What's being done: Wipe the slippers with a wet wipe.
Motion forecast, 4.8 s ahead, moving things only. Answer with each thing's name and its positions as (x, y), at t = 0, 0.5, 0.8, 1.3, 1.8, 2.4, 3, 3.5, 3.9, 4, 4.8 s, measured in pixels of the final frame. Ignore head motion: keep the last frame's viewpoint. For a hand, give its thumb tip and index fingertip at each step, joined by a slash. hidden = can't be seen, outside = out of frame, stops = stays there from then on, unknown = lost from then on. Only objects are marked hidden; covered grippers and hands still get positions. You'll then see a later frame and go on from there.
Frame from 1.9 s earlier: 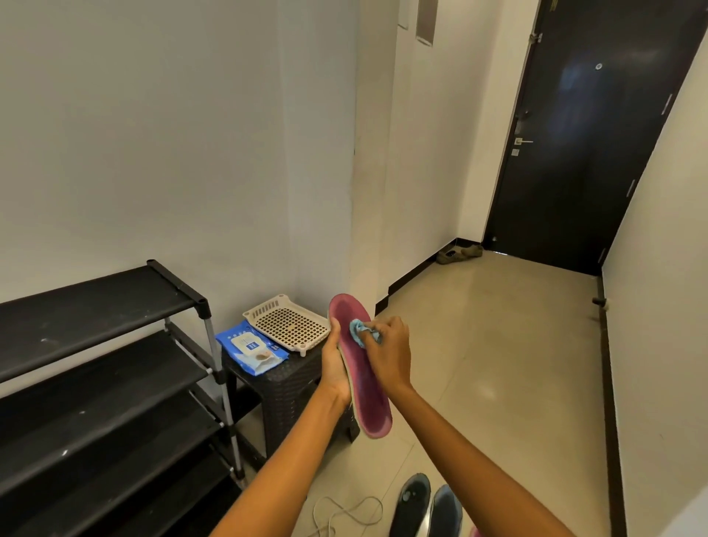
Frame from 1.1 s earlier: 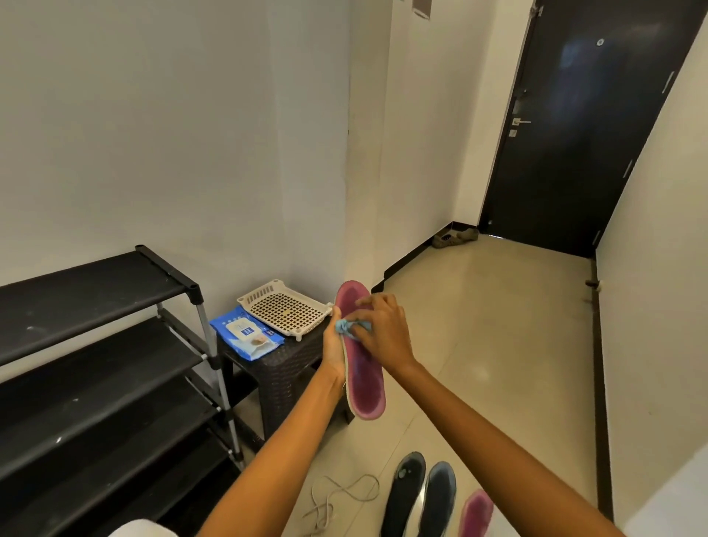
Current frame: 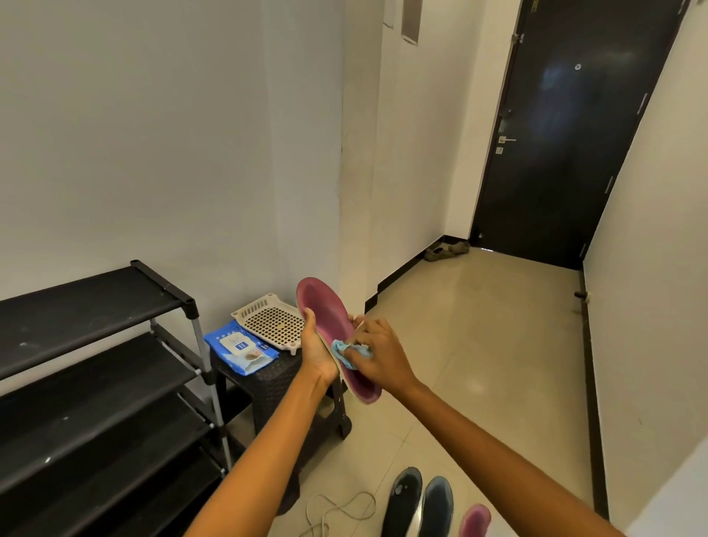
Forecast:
pink insole: (336, 335) (336, 345) (332, 345) (346, 336) (349, 333) (340, 350) (342, 353) (329, 373) (332, 374) (329, 378) (313, 381)
crumpled light blue wet wipe: (346, 352) (350, 346) (342, 361) (363, 334) (361, 348) (352, 375) (353, 368) (338, 410) (355, 391) (350, 402) (332, 423)
left hand: (314, 305)/(349, 315) (313, 317)/(351, 324) (308, 316)/(346, 324) (343, 321)/(373, 330) (343, 332)/(373, 338) (336, 340)/(362, 349) (341, 352)/(361, 354) (323, 367)/(354, 375) (329, 364)/(359, 373) (330, 376)/(358, 382) (310, 378)/(341, 381)
right hand: (340, 347)/(345, 346) (348, 341)/(355, 335) (341, 354)/(348, 350) (362, 328)/(365, 331) (354, 347)/(363, 348) (346, 368)/(354, 369) (355, 362)/(361, 362) (337, 415)/(341, 410) (353, 389)/(355, 387) (347, 400)/(352, 398) (329, 427)/(335, 417)

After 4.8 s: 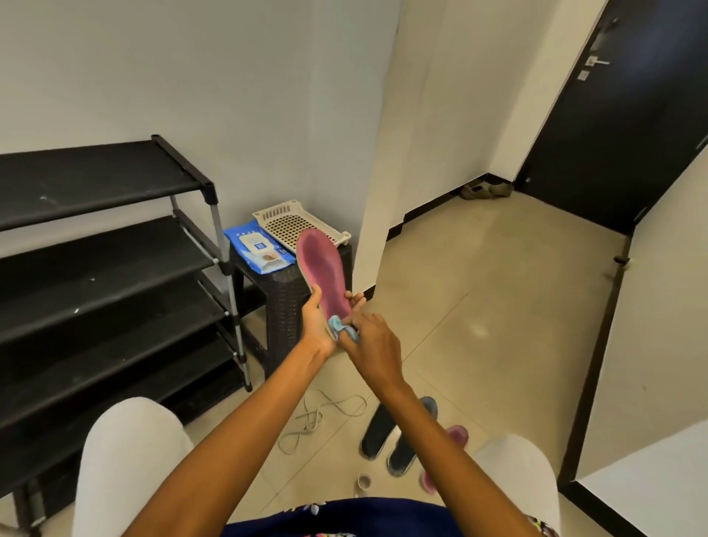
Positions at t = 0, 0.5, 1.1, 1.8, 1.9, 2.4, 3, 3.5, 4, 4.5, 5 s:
pink insole: (326, 285) (336, 281) (352, 268) (361, 283) (368, 288) (365, 303) (356, 310) (350, 299) (366, 295) stops
crumpled light blue wet wipe: (340, 327) (363, 314) (369, 289) (355, 294) (371, 280) (381, 261) (348, 275) (348, 297) (360, 248) (366, 245) (357, 245)
left hand: (323, 282)/(355, 291) (332, 278)/(364, 291) (362, 278)/(380, 281) (358, 277)/(377, 283) (359, 276)/(383, 279) (368, 283)/(377, 283) (356, 283)/(368, 284) (349, 251)/(368, 273) (359, 242)/(380, 247) (372, 239)/(385, 250) (358, 236)/(377, 247)
right hand: (337, 329)/(343, 322) (357, 314)/(366, 307) (366, 286)/(370, 282) (356, 294)/(361, 296) (369, 278)/(372, 282) (378, 259)/(384, 253) (348, 273)/(348, 262) (343, 295)/(340, 287) (365, 244)/(354, 234) (358, 242)/(356, 235) (354, 238)/(352, 235)

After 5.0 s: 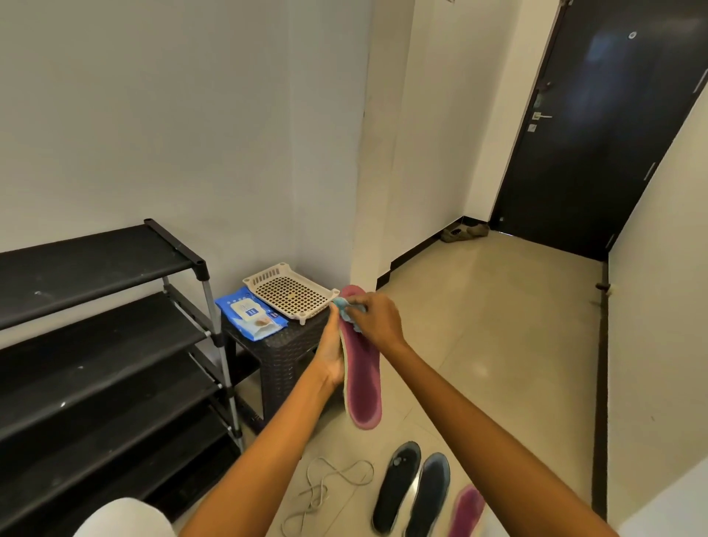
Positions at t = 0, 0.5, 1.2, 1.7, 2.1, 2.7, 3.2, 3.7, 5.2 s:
pink insole: (361, 358) (344, 361) (345, 349) (344, 338) (334, 326) (336, 324) (331, 314) (331, 303) (323, 319)
crumpled light blue wet wipe: (346, 309) (339, 319) (348, 320) (348, 314) (339, 318) (341, 334) (333, 345) (333, 324) (324, 357)
left hand: (346, 301)/(366, 309) (337, 307)/(356, 315) (324, 298)/(355, 309) (335, 311)/(354, 316) (322, 302)/(348, 308) (321, 300)/(352, 313) (322, 306)/(348, 313) (324, 299)/(347, 303) (310, 310)/(335, 315)
right hand: (343, 303)/(341, 300) (338, 309)/(336, 305) (348, 314)/(346, 311) (347, 306)/(351, 302) (343, 312)/(342, 308) (341, 332)/(344, 327) (336, 345)/(334, 337) (332, 323)/(331, 324) (329, 353)/(323, 349)

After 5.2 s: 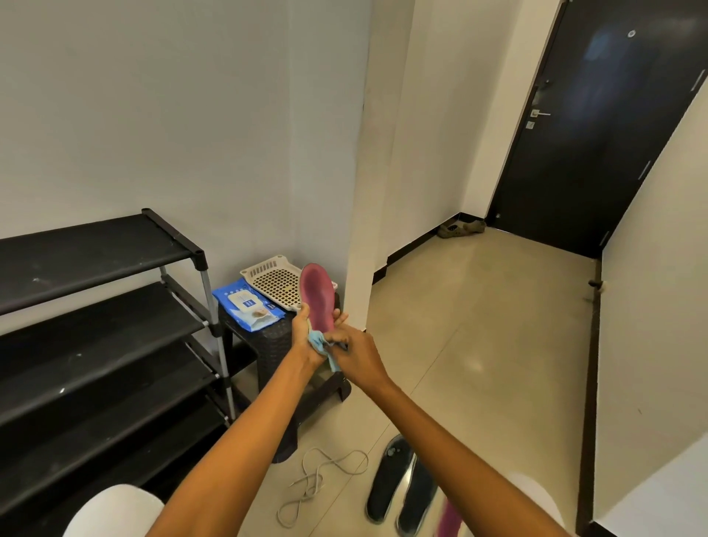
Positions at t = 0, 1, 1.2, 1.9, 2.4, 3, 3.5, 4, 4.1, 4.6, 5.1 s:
pink insole: (320, 309) (353, 316) (351, 314) (354, 322) (347, 323) (369, 325) (390, 346) (463, 394) (473, 405) (495, 509) (488, 526)
crumpled light blue wet wipe: (321, 345) (358, 287) (344, 303) (347, 300) (353, 345) (368, 369) (406, 382) (475, 407) (487, 415) (499, 527) outside
left hand: (308, 300)/(332, 305) (343, 288)/(364, 291) (332, 287)/(364, 296) (342, 288)/(360, 294) (330, 290)/(373, 304) (358, 316)/(386, 323) (383, 333)/(407, 346) (456, 402)/(468, 397) (468, 411)/(479, 410) (488, 493)/(484, 507) (474, 508)/(483, 526)
right hand: (325, 341)/(320, 338) (363, 287)/(359, 277) (349, 306)/(342, 299) (347, 296)/(340, 291) (344, 352)/(346, 331) (368, 370)/(369, 368) (406, 379)/(401, 382) (478, 408)/(472, 411) (489, 415)/(485, 420) (503, 531)/(501, 531) outside

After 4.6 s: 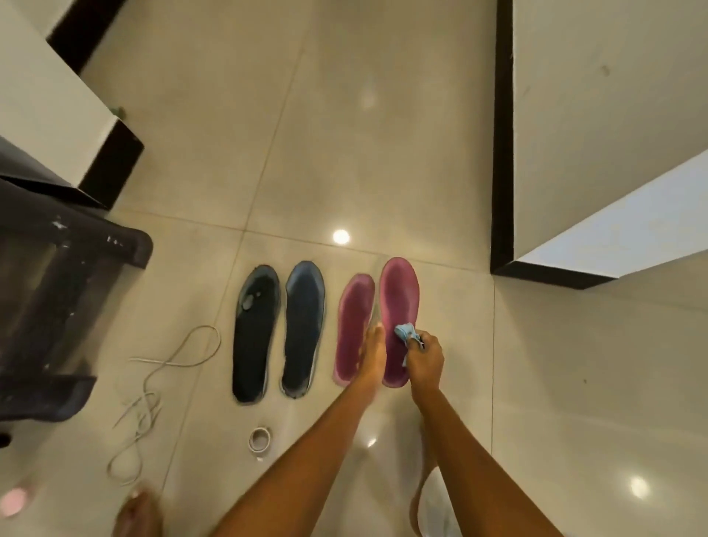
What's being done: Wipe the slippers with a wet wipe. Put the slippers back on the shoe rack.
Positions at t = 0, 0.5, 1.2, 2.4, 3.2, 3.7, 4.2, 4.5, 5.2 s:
pink insole: (398, 319) (394, 339) (383, 341) stops
black insole with worn patches: (254, 333) (254, 333) (254, 333) (254, 333) (254, 333) (254, 333) (261, 322) (234, 325) hidden
dark blue-grey insole: (302, 329) (302, 329) (302, 329) (302, 329) (302, 329) (302, 329) (296, 330) (279, 321) hidden
crumpled light blue wet wipe: (407, 334) (404, 349) (131, 398) outside outside stops
left hand: (383, 316)/(383, 325) (371, 334)/(386, 348) (91, 428)/(73, 425) outside outside (227, 344)/(221, 333) (248, 353)/(240, 339) (221, 357)/(216, 342) unknown
right hand: (412, 339)/(410, 337) (405, 351)/(402, 350) (59, 488)/(74, 414) outside outside (283, 335)/(285, 326) (297, 351)/(310, 346) (288, 346)/(288, 354) unknown

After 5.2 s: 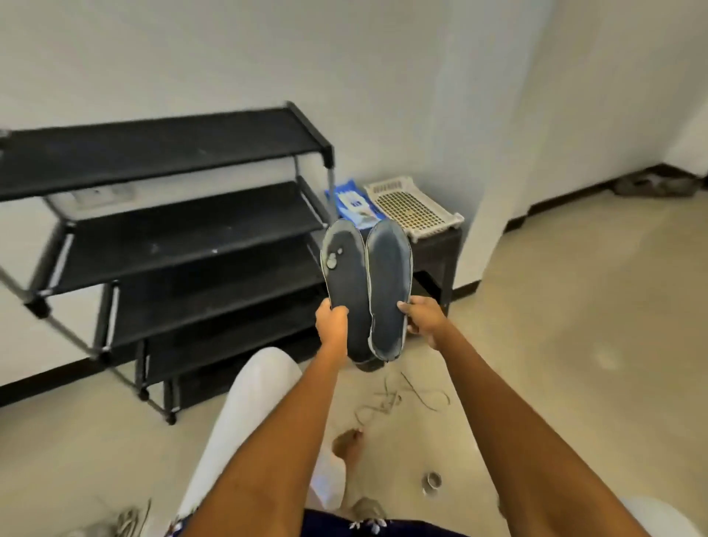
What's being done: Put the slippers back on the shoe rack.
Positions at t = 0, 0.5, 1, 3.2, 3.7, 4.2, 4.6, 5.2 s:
pink insole: (563, 508) (563, 508) (563, 508) (563, 508) (556, 514) (550, 519) (530, 424) (404, 291)
pink insole: (537, 470) (537, 470) (537, 470) (537, 470) (539, 478) (541, 476) (510, 400) (372, 279)
black insole with worn patches: (348, 291) (158, 245) (77, 250) hidden hidden hidden hidden (76, 244)
dark blue-grey insole: (388, 290) (198, 231) (125, 234) hidden hidden hidden hidden (138, 231)
left hand: (345, 314)/(347, 301) (131, 258)/(137, 251) (47, 254)/(48, 253) (490, 400)/(496, 409) (526, 474)/(515, 462) (535, 478)/(527, 475) (498, 403)/(504, 399) (364, 286)/(373, 279)
right hand: (399, 305)/(397, 309) (220, 238)/(221, 240) (145, 236)/(144, 235) (506, 426)/(509, 422) unknown

